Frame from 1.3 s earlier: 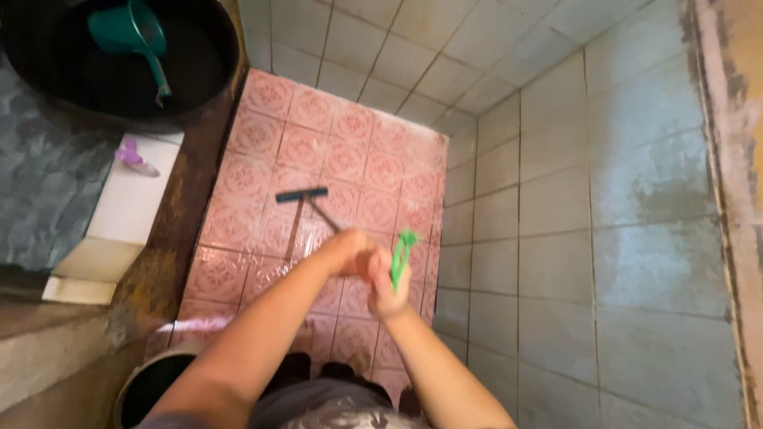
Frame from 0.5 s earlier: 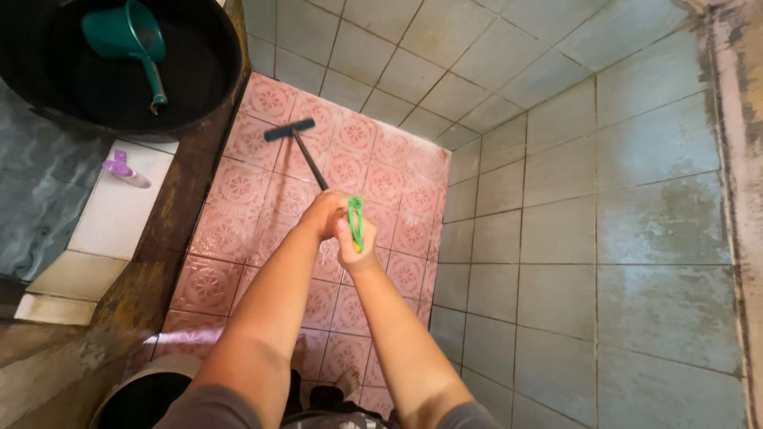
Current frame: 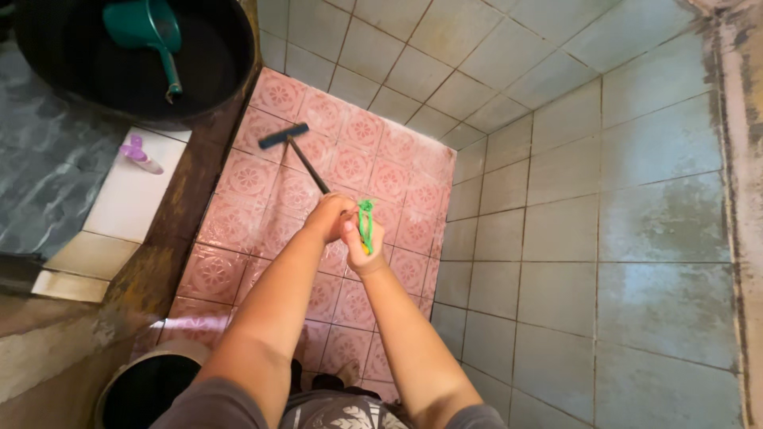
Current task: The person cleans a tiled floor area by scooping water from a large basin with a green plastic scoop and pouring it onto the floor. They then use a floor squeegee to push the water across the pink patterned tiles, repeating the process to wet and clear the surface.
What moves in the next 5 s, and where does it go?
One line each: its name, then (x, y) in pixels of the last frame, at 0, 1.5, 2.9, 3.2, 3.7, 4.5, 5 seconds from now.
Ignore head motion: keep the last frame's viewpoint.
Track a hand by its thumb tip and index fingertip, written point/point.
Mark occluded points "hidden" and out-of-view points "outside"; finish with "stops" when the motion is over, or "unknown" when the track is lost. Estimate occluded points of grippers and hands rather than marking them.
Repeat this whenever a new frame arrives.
long-handled floor squeegee with green loop: (323, 187) (504, 320) (509, 341) (513, 320) (486, 344) (462, 401) (470, 418)
left hand: (363, 217)/(355, 218) (508, 350)/(502, 343) (520, 374)/(517, 365) (516, 365)/(517, 361) (487, 397)/(482, 383) outside outside
right hand: (352, 221)/(350, 231) (557, 385)/(543, 392) (576, 383)/(561, 392) (541, 361)/(531, 362) (528, 405)/(517, 419) outside outside

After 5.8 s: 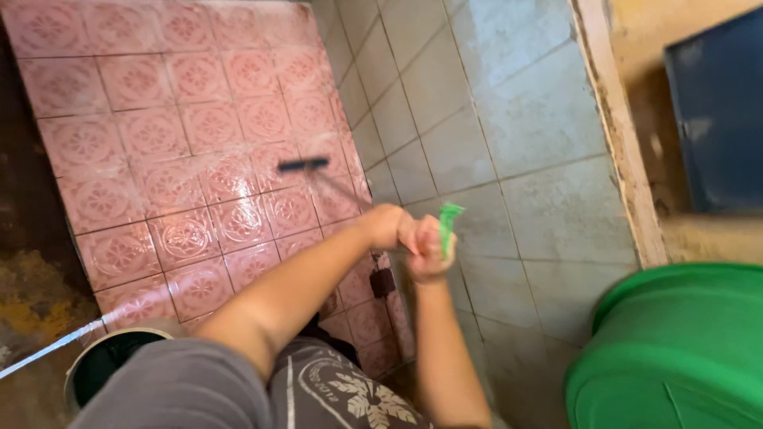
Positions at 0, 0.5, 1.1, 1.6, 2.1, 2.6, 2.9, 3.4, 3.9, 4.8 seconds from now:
long-handled floor squeegee with green loop: (358, 200) (188, 202) (117, 214) (248, 141) (244, 77) (141, 70) (202, 28) (120, 21) outside outside
left hand: (405, 253)/(406, 244) (257, 213)/(259, 211) (210, 206)/(212, 206) (316, 148)/(321, 140) (305, 94)/(311, 84) (224, 93)/(225, 98) (276, 64)/(278, 67) (208, 73)/(206, 71) (140, 60)/(137, 67) (72, 30)/(74, 41)
right hand: (433, 236)/(419, 248) (267, 218)/(278, 233) (232, 200)/(241, 221) (375, 89)/(366, 115) outside/(349, 34) outside/(256, 43) outside/(269, 5) outside/(196, 24) outside outside

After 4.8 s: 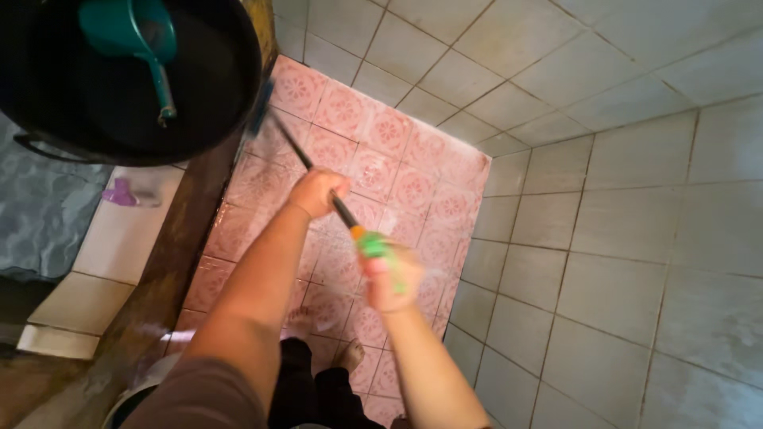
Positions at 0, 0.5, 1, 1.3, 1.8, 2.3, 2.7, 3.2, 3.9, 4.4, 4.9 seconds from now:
long-handled floor squeegee with green loop: (306, 162) (272, 255) (294, 176) (302, 245) (446, 269) (416, 226) (517, 290) (497, 257) (424, 226) (441, 219) (466, 212)
left hand: (344, 193)/(338, 200) (348, 248)/(345, 248) (351, 193)/(345, 200) (362, 261)/(364, 258) (468, 288)/(456, 291) (431, 241)/(430, 239) (516, 316)/(511, 316) (488, 279)/(486, 278) (427, 251)/(419, 248) (449, 252)/(453, 251) (475, 231)/(471, 234)
right hand: (383, 260)/(375, 277) (452, 247)/(442, 280) (398, 262)/(389, 280) (480, 311)/(466, 337) (570, 395)/(542, 409) (544, 326)/(521, 338) (658, 420)/(626, 426) (618, 371)/(585, 377) (552, 319)/(522, 332) (574, 329)/(547, 340) (567, 319)/(539, 323)

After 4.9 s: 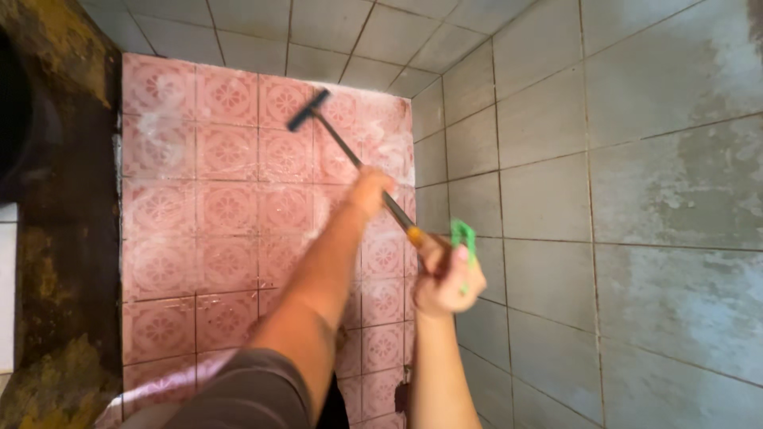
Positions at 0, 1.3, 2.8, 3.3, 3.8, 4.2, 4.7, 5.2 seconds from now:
long-handled floor squeegee with green loop: (356, 162) (427, 236) (490, 219) (501, 279) (447, 325) (340, 364) (278, 381) outside
left hand: (391, 178)/(388, 183) (446, 275)/(456, 267) (496, 241)/(488, 240) (511, 327)/(504, 316) (459, 357)/(451, 348) (370, 373)/(368, 370) (334, 358)/(326, 355) outside
right hand: (465, 249)/(440, 262) (595, 360)/(552, 381) (584, 288)/(557, 302) (609, 370)/(593, 377) outside outside outside outside

